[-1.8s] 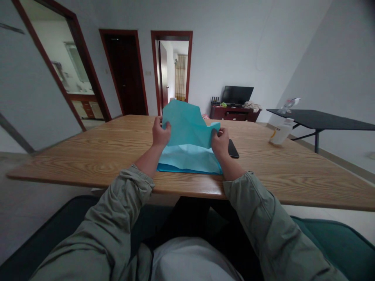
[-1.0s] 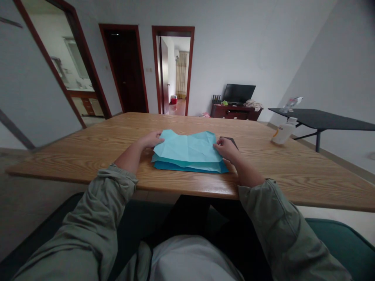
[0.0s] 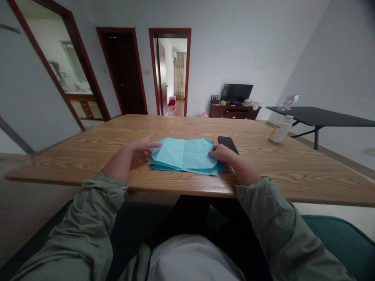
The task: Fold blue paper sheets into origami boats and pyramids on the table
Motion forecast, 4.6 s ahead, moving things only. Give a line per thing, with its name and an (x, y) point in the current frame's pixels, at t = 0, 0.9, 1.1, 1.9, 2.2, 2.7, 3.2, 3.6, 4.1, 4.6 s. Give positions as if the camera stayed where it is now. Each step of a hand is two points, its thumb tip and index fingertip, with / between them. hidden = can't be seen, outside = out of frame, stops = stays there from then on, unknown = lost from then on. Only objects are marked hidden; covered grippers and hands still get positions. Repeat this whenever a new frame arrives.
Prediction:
left hand: (162, 146)/(157, 134) (156, 156)/(157, 152) (156, 154)/(158, 151) (154, 159)/(159, 156) (154, 161)/(159, 156) (151, 163)/(155, 157) (149, 154)/(152, 152) (170, 139)/(166, 137) (171, 145)/(167, 139) (167, 142)/(167, 139)

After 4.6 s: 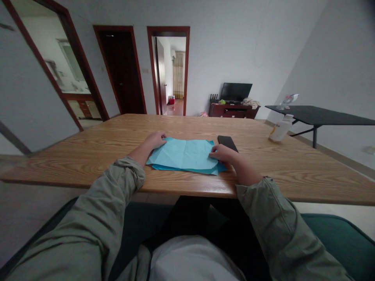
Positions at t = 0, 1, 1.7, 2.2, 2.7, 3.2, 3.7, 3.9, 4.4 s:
light blue creased paper sheet: (184, 153) (184, 153) (185, 148) (182, 146) (180, 146) (179, 149) (180, 150) stops
right hand: (210, 156)/(211, 158) (209, 157)/(211, 157) (210, 148)/(211, 150) (209, 147)/(207, 142) (208, 148)/(207, 146) (207, 164)/(202, 161) (208, 163)/(203, 163) (206, 163)/(202, 164) (212, 144)/(211, 146)

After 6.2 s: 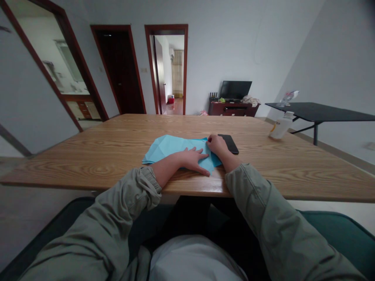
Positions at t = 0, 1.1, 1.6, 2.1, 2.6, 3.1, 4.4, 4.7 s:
right hand: (208, 142)/(208, 142) (211, 140)/(211, 140) (209, 140)/(211, 141) (210, 141)/(211, 141) (210, 141)/(211, 141) (210, 141)/(211, 141) (192, 130)/(190, 126) (178, 136)/(177, 137)

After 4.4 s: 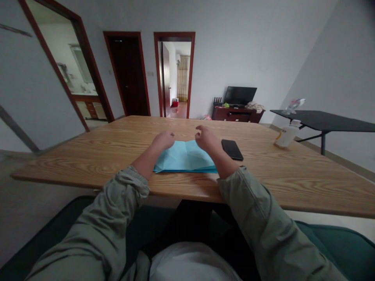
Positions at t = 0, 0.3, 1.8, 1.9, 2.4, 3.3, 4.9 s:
left hand: (172, 138)/(173, 137) (183, 145)/(183, 141) (198, 141)/(196, 140) unknown
right hand: (197, 135)/(195, 130) (182, 139)/(181, 140) (188, 151)/(192, 142) (191, 148)/(194, 142) (197, 147)/(205, 143) (202, 149)/(209, 146) (186, 140)/(186, 146)

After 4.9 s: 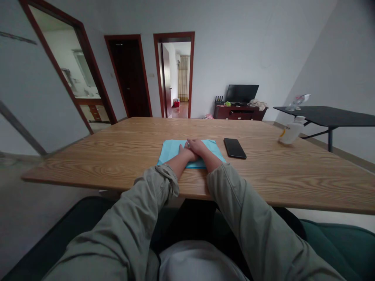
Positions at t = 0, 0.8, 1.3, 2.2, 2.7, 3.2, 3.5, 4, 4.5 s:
left hand: (201, 155)/(199, 147) (177, 146)/(170, 140) unknown
right hand: (187, 139)/(188, 145) (200, 145)/(208, 141) (203, 143)/(209, 141) (212, 162)/(214, 152) (213, 134)/(213, 134) (216, 137)/(216, 137) (222, 131)/(222, 131) (203, 129)/(197, 128) (193, 153)/(191, 149)

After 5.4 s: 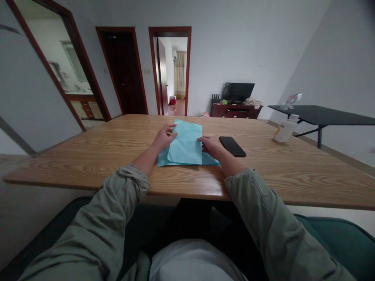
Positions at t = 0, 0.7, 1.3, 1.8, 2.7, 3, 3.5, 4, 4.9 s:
light blue creased paper sheet: (186, 142) (187, 137) (187, 144) (187, 145) (189, 151) (189, 151) (187, 151) (188, 148) (186, 131)
left hand: (177, 134)/(176, 126) (180, 137)/(178, 131) (172, 133)/(176, 134) (180, 141)/(181, 137) (193, 158)/(192, 145) (194, 158)/(191, 143) (193, 158)/(190, 144) (192, 156)/(191, 144) (180, 127)/(181, 127)

